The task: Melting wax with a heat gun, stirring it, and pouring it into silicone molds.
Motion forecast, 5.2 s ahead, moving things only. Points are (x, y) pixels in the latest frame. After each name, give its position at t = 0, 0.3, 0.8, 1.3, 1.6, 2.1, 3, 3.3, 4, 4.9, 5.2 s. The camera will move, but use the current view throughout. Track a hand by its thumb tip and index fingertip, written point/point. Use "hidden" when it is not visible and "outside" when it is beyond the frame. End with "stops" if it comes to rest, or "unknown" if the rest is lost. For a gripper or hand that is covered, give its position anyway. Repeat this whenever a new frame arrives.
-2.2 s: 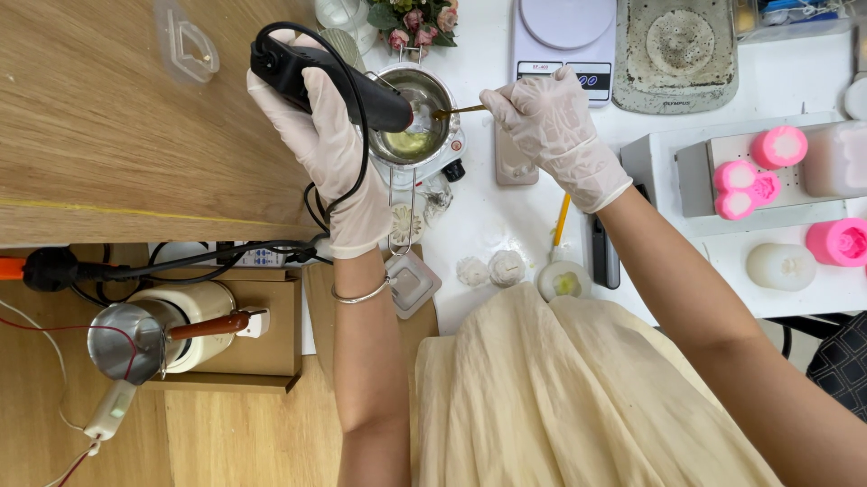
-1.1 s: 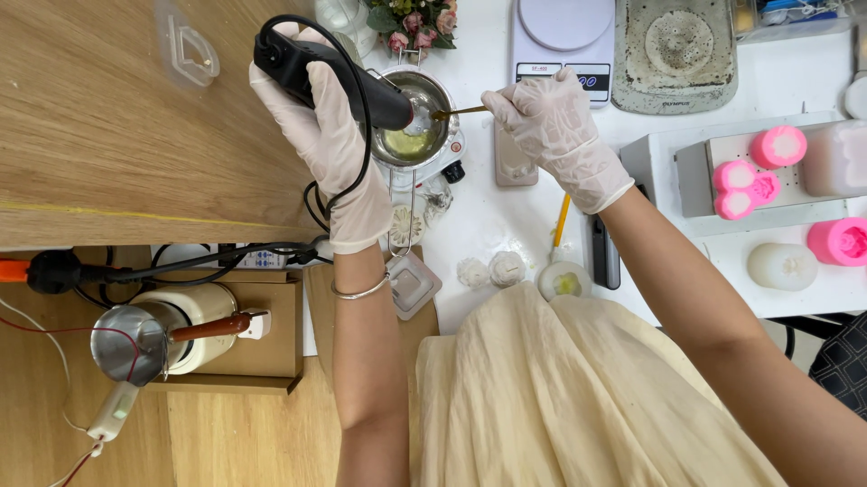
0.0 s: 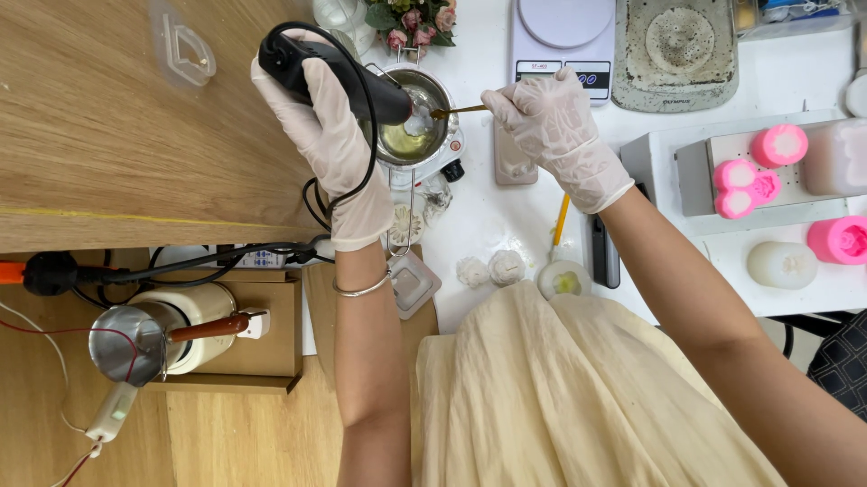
black heat gun with red nozzle: (343, 84) (294, 178) (342, 393) (319, 408) (316, 413) (324, 412) stops
gold spoon: (463, 110) (454, 104) (430, 122) (435, 123) (436, 126) (424, 123) (415, 125) (420, 123) (441, 99) (439, 113) (444, 120)
left hand: (315, 62)/(294, 42) (232, 187)/(244, 140) (363, 344)/(353, 337) (367, 352)/(331, 343) (343, 392)/(313, 382) (357, 273)/(341, 255) (411, 187)/(426, 196) stops
right hand: (483, 100)/(509, 116) (471, 95)/(490, 103) (430, 118)/(464, 124) (451, 125)/(460, 117) (453, 118)/(470, 111) (432, 123)/(450, 120) (419, 121)/(431, 116) (429, 118)/(439, 114) (461, 104)/(470, 101) (458, 117)/(463, 117) (455, 126)/(464, 122)

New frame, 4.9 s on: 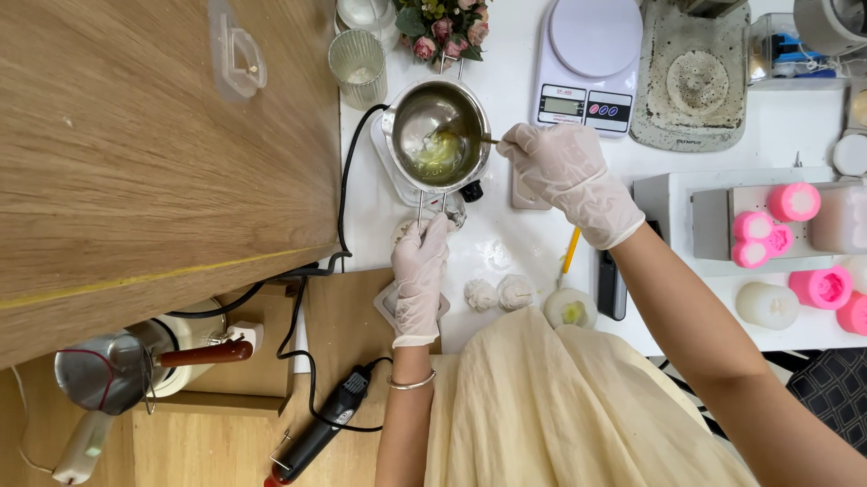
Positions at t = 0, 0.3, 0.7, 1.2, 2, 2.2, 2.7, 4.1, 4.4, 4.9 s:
gold spoon: (477, 138) (480, 145) (469, 164) stops
square taupe silicone mold: (394, 306) (394, 306) (394, 306) (406, 303) (526, 318) (526, 319) (526, 285) (540, 287) (549, 294) (550, 302)
white square wax frame: hidden hidden (419, 321) (414, 319) (482, 309) (500, 306) (547, 299) (565, 303) (577, 317) (577, 324)
left hand: (441, 219)/(449, 229) (441, 219)/(449, 230) (366, 272)/(379, 269) (389, 316)/(382, 324) (530, 322)/(517, 331) (523, 310)/(510, 320) (522, 281)/(509, 288) (536, 269)/(542, 266) (557, 276)/(566, 276) (551, 270)/(554, 272)
right hand: (503, 150)/(506, 149) (498, 159)/(505, 154) (561, 217)/(565, 180) (540, 334)/(529, 318) (548, 330)/(553, 326) (549, 326)/(546, 319) (576, 235)/(573, 233) (590, 272)/(573, 279) (592, 286)/(571, 281) (604, 309)/(579, 288)

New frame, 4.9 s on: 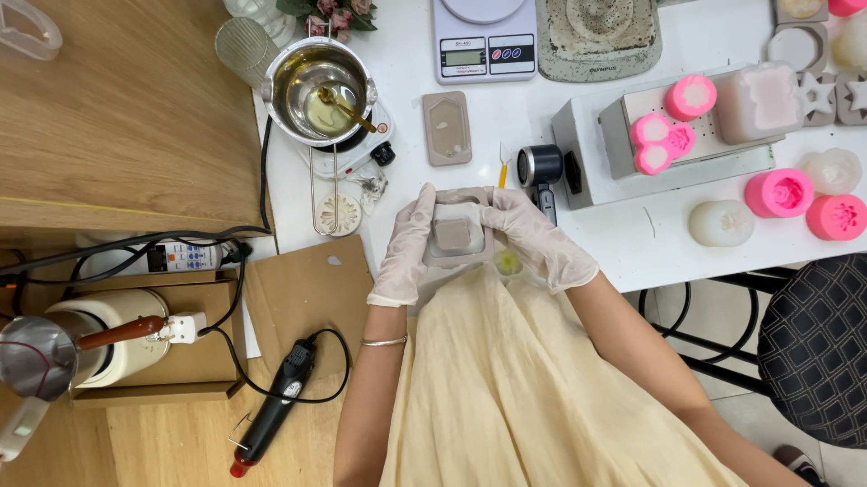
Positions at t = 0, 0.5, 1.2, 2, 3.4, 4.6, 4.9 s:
square taupe silicone mold: (457, 229) (467, 208) (470, 195) (470, 196) (457, 183) (428, 198) (436, 193)
white square wax frame: (455, 231) (466, 209) (469, 195) (468, 197) (449, 158) (444, 119) (458, 115)
left hand: (427, 189)/(445, 196) (448, 163)/(455, 175) (445, 155)/(451, 161) (439, 159)/(445, 164) (440, 187)/(443, 160) (414, 217)/(405, 173) (424, 206)/(414, 166)
right hand: (470, 210)/(454, 198) (485, 213)/(485, 198) (477, 216)/(466, 176) (466, 218)/(471, 187) (444, 151)/(442, 155) (444, 113)/(447, 99) (429, 162)/(436, 156)

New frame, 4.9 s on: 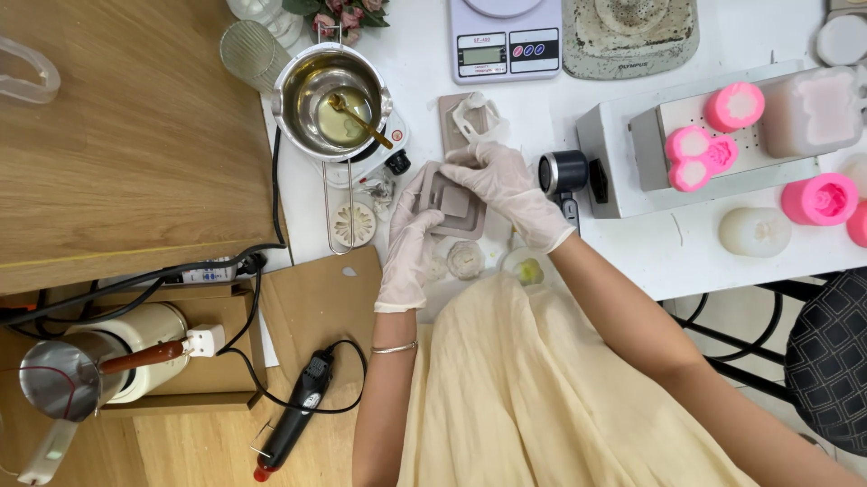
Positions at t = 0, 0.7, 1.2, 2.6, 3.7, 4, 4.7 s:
gold spoon: (360, 122) (360, 122) (360, 122) (341, 137) (337, 108) (330, 119) (348, 104)
steel melting pot with wire handle: (332, 101) (332, 101) (332, 101) (332, 101) (332, 101) (332, 101) (344, 114)
square taupe silicone mold: (452, 202) (448, 173) (442, 163) (439, 217) (430, 222) stops
white square wax frame: (478, 119) (478, 119) (474, 110) (453, 131) stops
left hand: (439, 215)/(428, 171) (437, 153)/(429, 133) (425, 142)/(420, 128) (419, 214)/(409, 197) (337, 238)/(308, 224) (338, 239)/(315, 223) (364, 200)/(384, 213)
right hand: (446, 169)/(452, 161) (456, 140)/(452, 142) (459, 119)/(459, 111) (374, 160)/(391, 141) (372, 85)/(361, 89) (366, 90)/(357, 94) (389, 80)/(385, 85)

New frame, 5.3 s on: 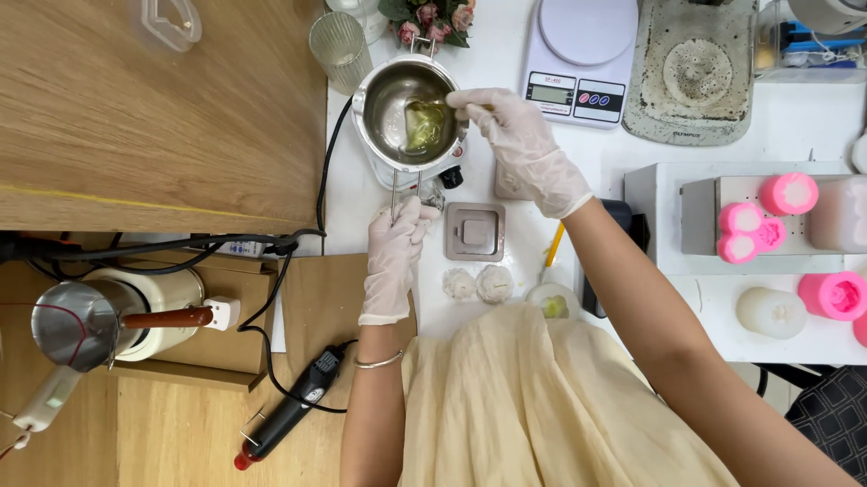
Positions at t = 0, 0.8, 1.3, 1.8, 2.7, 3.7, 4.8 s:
gold spoon: (444, 106) (429, 115) (428, 112) (432, 122) (426, 147) (465, 112) (508, 226)
steel melting pot with wire handle: (410, 112) (404, 118) (406, 119) (409, 119) (410, 125) (414, 121) (428, 206)
left hand: (414, 199)/(432, 218) (406, 201)/(424, 218) (405, 200)/(425, 218) (407, 202)/(425, 219) (412, 212)/(428, 226) (415, 187)/(442, 205) (430, 279)/(436, 289)
right hand: (471, 109)/(456, 102) (452, 99)/(440, 101) (448, 103)/(438, 106) (452, 100)/(442, 105) (429, 159)/(412, 148) (498, 122)/(484, 107) (534, 236)/(519, 222)

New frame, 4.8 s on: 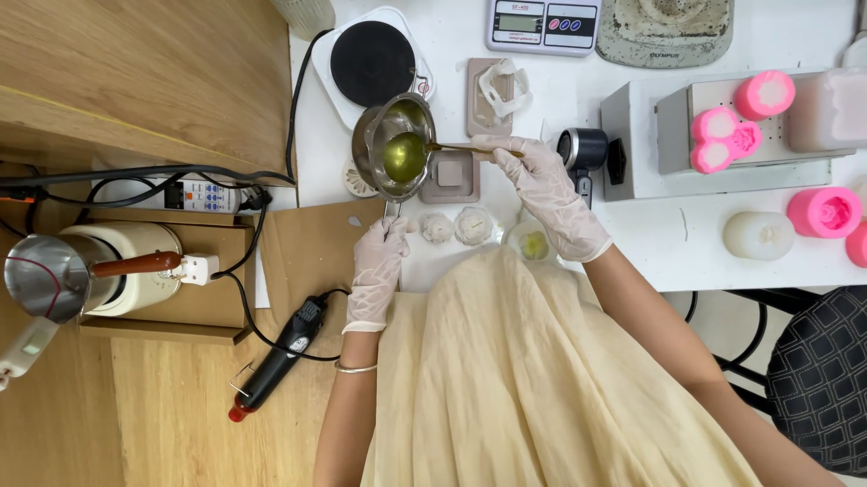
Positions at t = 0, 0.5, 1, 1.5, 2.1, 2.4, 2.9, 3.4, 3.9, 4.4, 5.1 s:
gold spoon: (467, 147) (477, 155) (479, 155) (479, 155) (482, 145) (494, 143) (505, 152) (487, 179) (504, 154) (511, 139) (498, 156)
steel melting pot with wire handle: (394, 146) (401, 148) (409, 149) (411, 148) (421, 145) (423, 147) (436, 148) (435, 147) (444, 150) stops
left hand: (404, 221)/(412, 232) (406, 226)/(411, 234) (407, 234)/(412, 230) (408, 230)/(405, 231) (412, 229)/(406, 227) (409, 240)/(411, 232) (409, 242)/(410, 234) (404, 238)/(406, 230) stops
right hand: (494, 153)/(480, 144) (499, 163)/(488, 154) (502, 162)/(489, 152) (506, 162)/(494, 151) (517, 158)/(501, 144) (523, 162)/(510, 138) (529, 172)/(527, 160) (509, 196)/(510, 187) (527, 169)/(529, 160) (538, 156)/(529, 139) (535, 170)/(528, 150)

